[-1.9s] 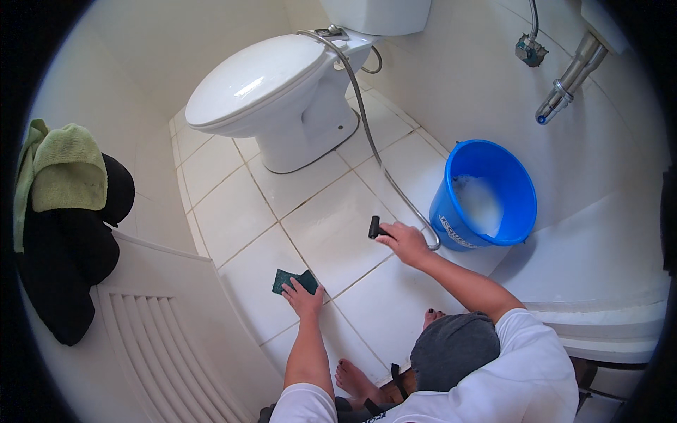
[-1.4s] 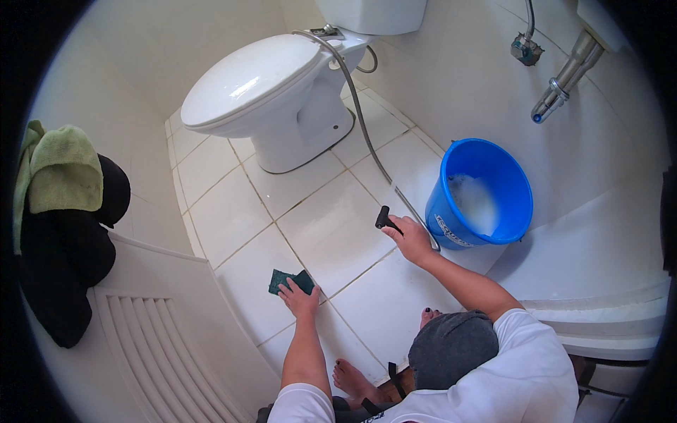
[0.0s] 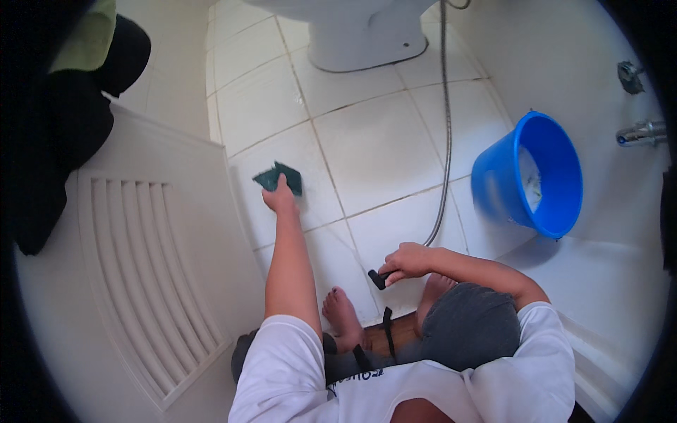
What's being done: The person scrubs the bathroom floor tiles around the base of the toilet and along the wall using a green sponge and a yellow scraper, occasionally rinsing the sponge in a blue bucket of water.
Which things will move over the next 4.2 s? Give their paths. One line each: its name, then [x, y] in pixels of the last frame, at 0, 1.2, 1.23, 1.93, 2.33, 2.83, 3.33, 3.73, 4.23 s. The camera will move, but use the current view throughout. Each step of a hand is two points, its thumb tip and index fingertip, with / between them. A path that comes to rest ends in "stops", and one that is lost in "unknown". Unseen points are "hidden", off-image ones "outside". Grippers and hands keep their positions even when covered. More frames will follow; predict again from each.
green scouring pad: [278, 179] [341, 156] [343, 153] [318, 168] [321, 175] [319, 176] [325, 177] [319, 177] [309, 234]
black bidet sprayer with metal hose: [379, 278] [318, 295] [314, 282] [436, 261] [476, 254] [444, 281] [442, 287] [413, 287] [492, 269]
left hand: [281, 176]/[272, 181] [348, 150]/[342, 160] [348, 149]/[342, 159] [318, 163]/[315, 168] [320, 169]/[319, 175] [320, 173]/[319, 178] [321, 174]/[316, 178] [320, 173]/[314, 179] [311, 230]/[307, 235]
right hand: [387, 289]/[381, 277] [335, 298]/[327, 293] [329, 286]/[320, 279] [434, 274]/[437, 265] [468, 261]/[476, 262] [454, 294]/[454, 288] [449, 294]/[447, 288] [426, 295]/[421, 284] [499, 271]/[500, 270]

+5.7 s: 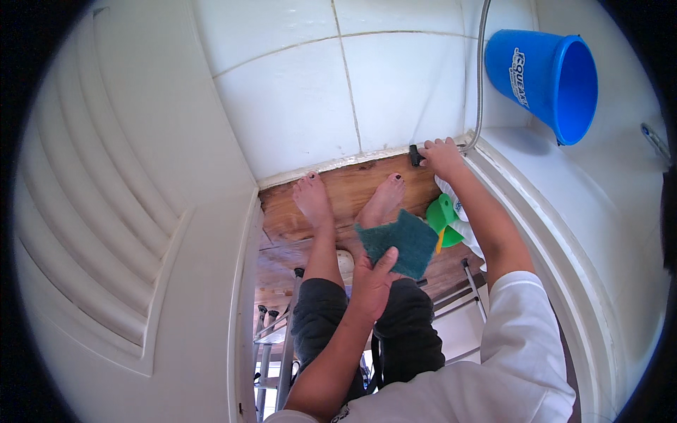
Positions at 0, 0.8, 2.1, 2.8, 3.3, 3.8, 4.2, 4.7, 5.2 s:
green scouring pad: [399, 244] [401, 247] [377, 243] [363, 239] [348, 227] [266, 155] [261, 178] [268, 157] [239, 137]
black bidet sprayer with metal hose: [416, 155] [361, 165] [281, 184] [286, 130] [378, 129] [380, 137] [381, 126] [334, 179] [352, 117]
left hand: [391, 249]/[390, 237] [392, 252]/[392, 239] [354, 252]/[361, 230] [346, 249]/[355, 228] [333, 232]/[339, 216] [258, 157]/[257, 154] [254, 179]/[252, 175] [259, 155]/[256, 153] [230, 135]/[228, 134]
right hand: [423, 165]/[425, 156] [371, 175]/[370, 164] [291, 191]/[290, 181] [300, 140]/[297, 132] [384, 146]/[385, 134] [394, 156]/[392, 145] [391, 155]/[388, 139] [354, 168]/[342, 155] [374, 124]/[371, 110]

